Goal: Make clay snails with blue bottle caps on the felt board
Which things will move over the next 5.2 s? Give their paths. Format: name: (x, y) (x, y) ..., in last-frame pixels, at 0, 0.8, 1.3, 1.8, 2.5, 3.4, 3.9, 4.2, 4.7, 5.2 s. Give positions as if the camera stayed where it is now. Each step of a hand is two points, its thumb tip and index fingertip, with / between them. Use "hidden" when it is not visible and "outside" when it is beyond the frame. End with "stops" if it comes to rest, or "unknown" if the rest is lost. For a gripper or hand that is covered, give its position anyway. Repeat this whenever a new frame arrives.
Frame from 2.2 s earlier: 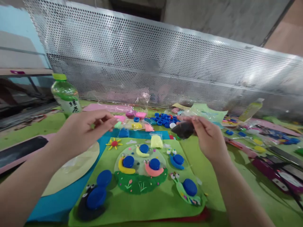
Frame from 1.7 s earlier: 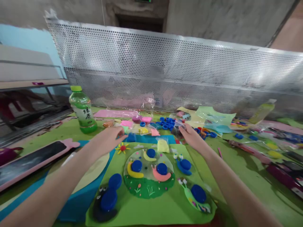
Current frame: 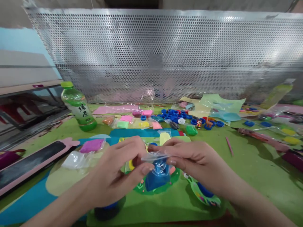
bag of blue clay: (158, 175) (163, 172) (166, 194) (167, 192) (175, 195) (163, 126) (158, 118) stops
bag of purple clay: (92, 146) (92, 146) (92, 146) (92, 146) (92, 146) (98, 144) (100, 143) (117, 130) (152, 166) (159, 141)
left hand: (146, 163)/(140, 171) (149, 164)/(145, 177) (155, 173)/(151, 188) (158, 177)/(151, 184) (166, 186)/(151, 192) (109, 134)/(103, 137) (99, 148)/(108, 137) (119, 138)/(125, 118) (152, 169)/(161, 148) (161, 153)/(151, 161)
right hand: (165, 160)/(150, 155) (166, 159)/(159, 168) (159, 178)/(161, 179) (158, 169)/(165, 181) (159, 176)/(166, 187) (163, 146)/(164, 132) (168, 137)/(164, 129) (165, 142)/(161, 135) (158, 165)/(158, 174) (159, 155)/(164, 164)

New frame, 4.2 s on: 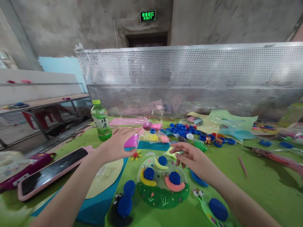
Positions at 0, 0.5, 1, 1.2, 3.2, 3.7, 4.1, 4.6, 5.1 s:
bag of purple clay: (133, 141) (165, 176) (173, 154) (176, 144) (166, 163) (173, 165) (168, 164) (163, 162) (163, 160)
small piece of purple clay: hidden hidden hidden hidden hidden hidden (186, 152) (183, 155) (180, 158)
left hand: (135, 148)/(139, 131) (164, 179)/(173, 159) (173, 164)/(163, 172) (175, 151)/(167, 167) unknown
right hand: (176, 155)/(171, 148) (170, 176)/(170, 184) (171, 167)/(175, 175) (175, 164)/(178, 170) (174, 155)/(169, 156) (176, 169)/(176, 165) (183, 151)/(187, 151) (181, 151)/(184, 155) (178, 163)/(179, 155)

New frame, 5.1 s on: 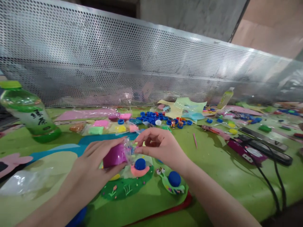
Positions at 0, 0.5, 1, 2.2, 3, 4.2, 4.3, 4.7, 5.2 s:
bag of purple clay: (116, 155) (117, 157) (114, 151) (120, 179) (123, 203) (65, 140) (67, 139) (75, 137) (75, 137)
small piece of purple clay: (138, 148) (145, 141) (152, 135) hidden hidden (142, 145) (143, 146) (129, 156) (127, 168)
left hand: (124, 159)/(122, 139) (126, 162)/(123, 141) (123, 152)/(118, 135) unknown
right hand: (135, 154)/(138, 145) (131, 152)/(129, 148) (149, 131)/(152, 132) (129, 167)/(140, 176) (127, 185)/(146, 184) (140, 149)/(137, 146) (139, 150)/(141, 149) (135, 157)/(126, 162) (123, 172)/(123, 176)

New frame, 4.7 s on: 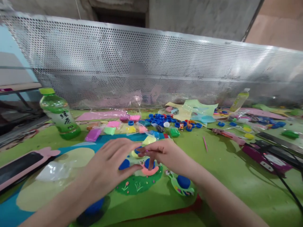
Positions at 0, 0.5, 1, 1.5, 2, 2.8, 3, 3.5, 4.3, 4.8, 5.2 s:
small piece of purple clay: (141, 153) (140, 164) (142, 158) (152, 151) (146, 144) (142, 153) (145, 151) (150, 147) (158, 143) (159, 145) hidden
left hand: (139, 163)/(137, 145) (144, 169)/(145, 157) (137, 163)/(142, 162) (150, 157)/(154, 145) (143, 148)/(149, 142) (148, 153)/(143, 159) (150, 152)/(145, 157) (162, 138)/(158, 142) (155, 143)/(155, 146) (155, 145)/(155, 146) (157, 147)/(156, 147)
right hand: (146, 155)/(139, 159) (137, 167)/(136, 171) (139, 163)/(136, 167) (148, 160)/(154, 152) (156, 137)/(146, 149) (145, 153)/(153, 156) (147, 152)/(155, 155) (165, 138)/(165, 141) (163, 144)/(162, 143) (164, 147)/(162, 146) (162, 149)/(161, 148)

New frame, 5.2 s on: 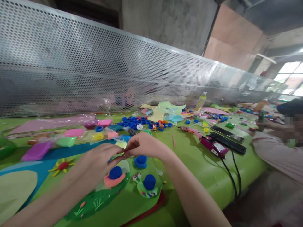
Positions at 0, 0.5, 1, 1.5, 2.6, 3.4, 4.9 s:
left hand: (120, 155)/(123, 155) (122, 155)/(119, 159) (114, 154)/(117, 156) (101, 146)/(103, 149) (108, 154)/(103, 160) (116, 155)/(117, 159) (119, 164)/(129, 145)
right hand: (126, 156)/(126, 156) (123, 154)/(125, 156) (124, 147)/(126, 152) (171, 120)/(171, 122) (165, 134)/(167, 136) (129, 150)/(132, 154) (118, 154)/(131, 154)

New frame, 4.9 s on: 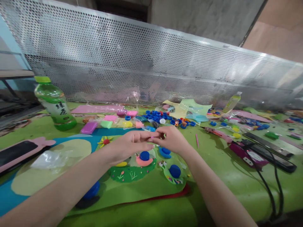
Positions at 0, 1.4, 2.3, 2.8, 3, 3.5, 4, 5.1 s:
small piece of purple clay: (154, 134) (157, 133) (154, 134) (154, 135) (168, 132) hidden hidden hidden
left hand: (155, 146)/(161, 133) (154, 145)/(160, 133) (156, 138)/(154, 140) (153, 134)/(154, 139) (153, 134)/(154, 140) (157, 141)/(157, 146) (158, 144)/(157, 142) (154, 150)/(161, 141)
right hand: (150, 139)/(160, 142) (154, 137)/(156, 124) (157, 133)/(155, 133) (156, 133)/(154, 133) (172, 133)/(169, 132) (183, 149)/(188, 153) (171, 136)/(173, 139) (159, 144)/(165, 143)

